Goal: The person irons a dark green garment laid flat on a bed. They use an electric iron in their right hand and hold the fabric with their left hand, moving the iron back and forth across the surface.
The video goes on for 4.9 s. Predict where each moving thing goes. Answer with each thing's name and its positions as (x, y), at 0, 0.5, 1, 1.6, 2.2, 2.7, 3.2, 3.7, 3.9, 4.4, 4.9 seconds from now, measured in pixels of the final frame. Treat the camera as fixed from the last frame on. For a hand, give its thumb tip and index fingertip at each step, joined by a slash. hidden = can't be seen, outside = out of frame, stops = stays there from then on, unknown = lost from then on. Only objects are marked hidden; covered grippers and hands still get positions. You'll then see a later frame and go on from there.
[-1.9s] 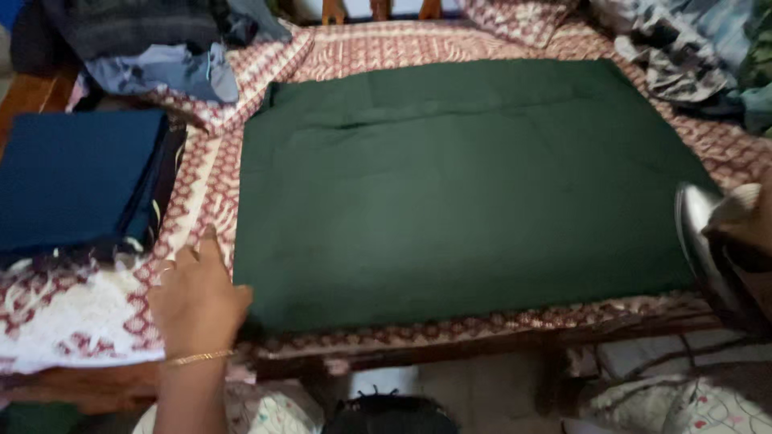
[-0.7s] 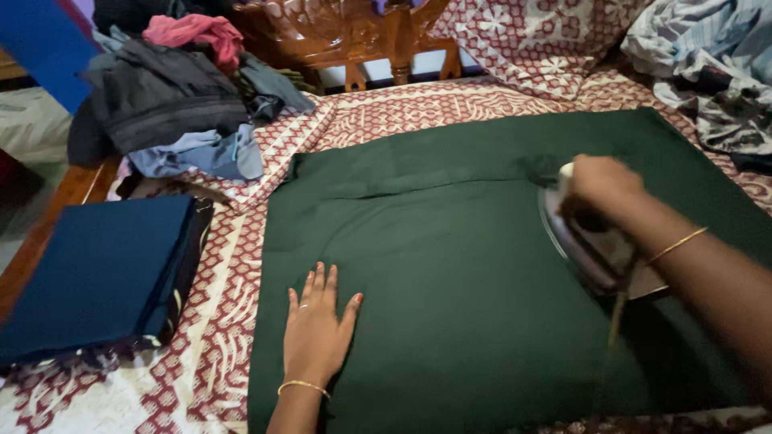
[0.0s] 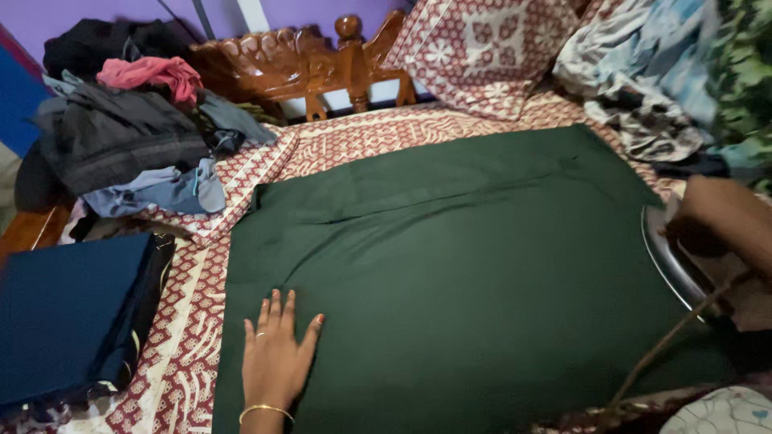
electric iron with white handle: (694, 259) outside (759, 375) (569, 290) (507, 205) (535, 218) (665, 358) (638, 306) (593, 252) (561, 190) (598, 212)
left hand: (319, 319)/(286, 291) (300, 325)/(264, 303) (353, 337)/(323, 300) (362, 316)/(339, 282) (363, 305)/(340, 268) (345, 299)/(319, 263) (296, 299)/(265, 272) (379, 308)/(361, 275) (357, 297)/(346, 263) (350, 288)/(339, 254) (335, 281)/(320, 250)
right hand: (671, 234)/(695, 211) (750, 303)/outside (729, 345)/(745, 280) (526, 271)/(544, 234) (485, 190)/(501, 166) (504, 206)/(520, 186) (671, 357)/(670, 293) (596, 268)/(618, 235) (561, 225)/(580, 200) (537, 171)/(559, 156) (567, 197)/(580, 168)

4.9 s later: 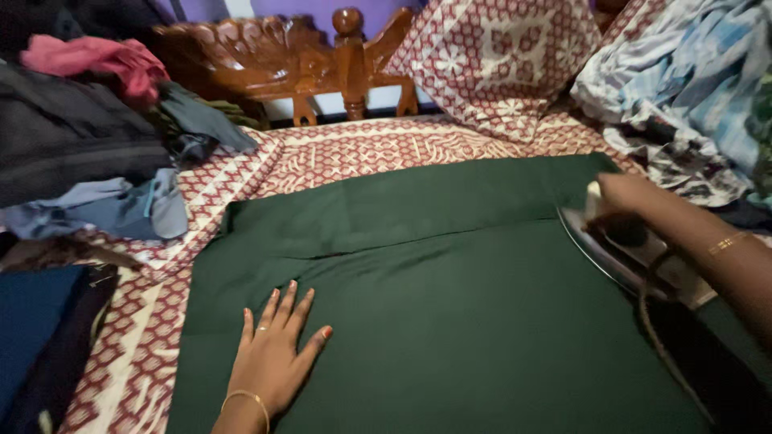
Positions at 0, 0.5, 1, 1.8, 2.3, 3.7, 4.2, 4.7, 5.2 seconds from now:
electric iron with white handle: (627, 247) outside outside (399, 307) (368, 275) (696, 362) (637, 305) (648, 327) (699, 332)
left hand: (327, 332)/(309, 288) (286, 353)/(258, 313) (275, 377)/(244, 339) (312, 333)/(284, 294) (314, 328)/(287, 290) (338, 377)/(312, 330) (340, 355)/(315, 312) (327, 351)/(307, 306) (290, 333)/(267, 294)
right hand: (592, 228)/(608, 195) (764, 361)/outside outside (356, 299)/(372, 253) (328, 273)/(319, 228) (658, 342)/(677, 282) (595, 277)/(637, 247) (623, 290)/(642, 252) (656, 326)/(675, 303)

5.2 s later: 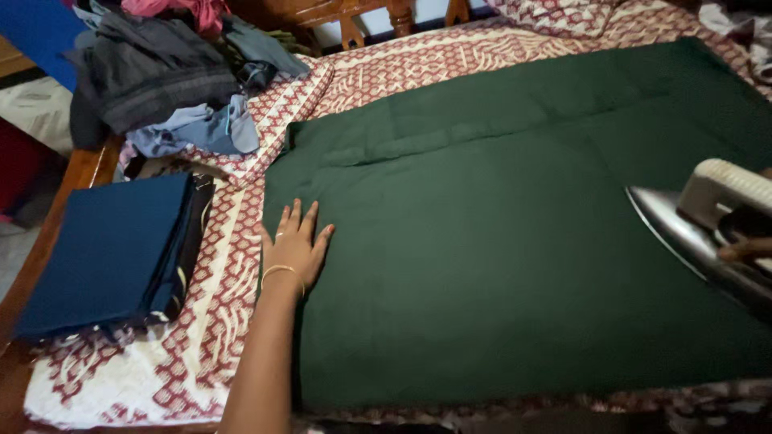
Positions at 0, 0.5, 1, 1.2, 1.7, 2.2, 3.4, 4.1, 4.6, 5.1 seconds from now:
electric iron with white handle: (714, 235) (626, 184) (586, 148) (602, 171) (740, 305) (715, 292) (565, 127) (562, 123) (609, 180) (717, 314)
left hand: (330, 229)/(311, 201) (378, 251)/(366, 217) (373, 248)/(362, 216) (367, 249)/(358, 219) (318, 282)/(299, 250) (346, 286)/(321, 246) (405, 250)/(385, 211) (407, 248)/(387, 212) (396, 252)/(378, 217) (329, 274)/(301, 239)
right hand: (670, 231)/(695, 211) (595, 188)/(620, 174) (582, 151)/(610, 141) (594, 166)/(626, 154) (732, 311)/(761, 256) (691, 294)/(749, 252) (543, 120)/(585, 93) (539, 116)/(585, 98) (584, 174)/(620, 154) (706, 315)/(755, 272)

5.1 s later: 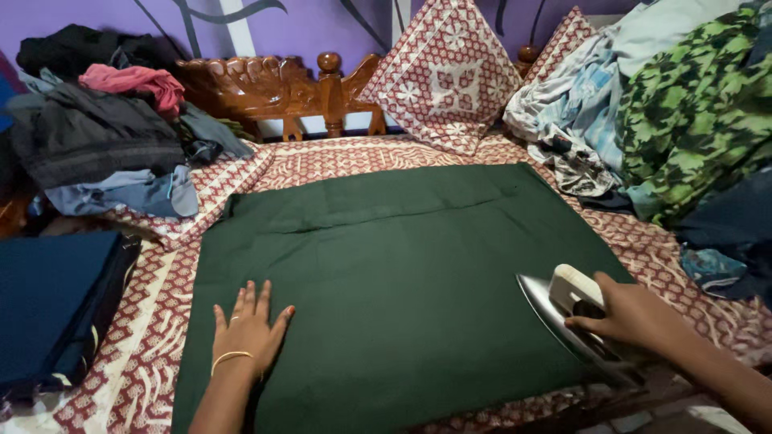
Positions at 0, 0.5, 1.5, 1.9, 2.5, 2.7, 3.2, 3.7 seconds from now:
electric iron with white handle: (579, 323) (540, 299) (462, 254) (466, 255) (471, 256) (470, 255) (515, 290) (516, 291)
left hand: (290, 309)/(264, 279) (313, 334)/(337, 261) (371, 308)/(366, 275) (372, 307)/(366, 278) (326, 279)/(313, 257) (327, 278)/(314, 258) (319, 286)/(316, 267) (319, 292)/(316, 275)
right hand: (572, 323)/(596, 292) (537, 290)/(537, 269) (451, 238)/(477, 235) (460, 237)/(477, 229) (470, 239)/(493, 231) (466, 241)/(488, 230) (507, 273)/(519, 261) (515, 278)/(532, 267)

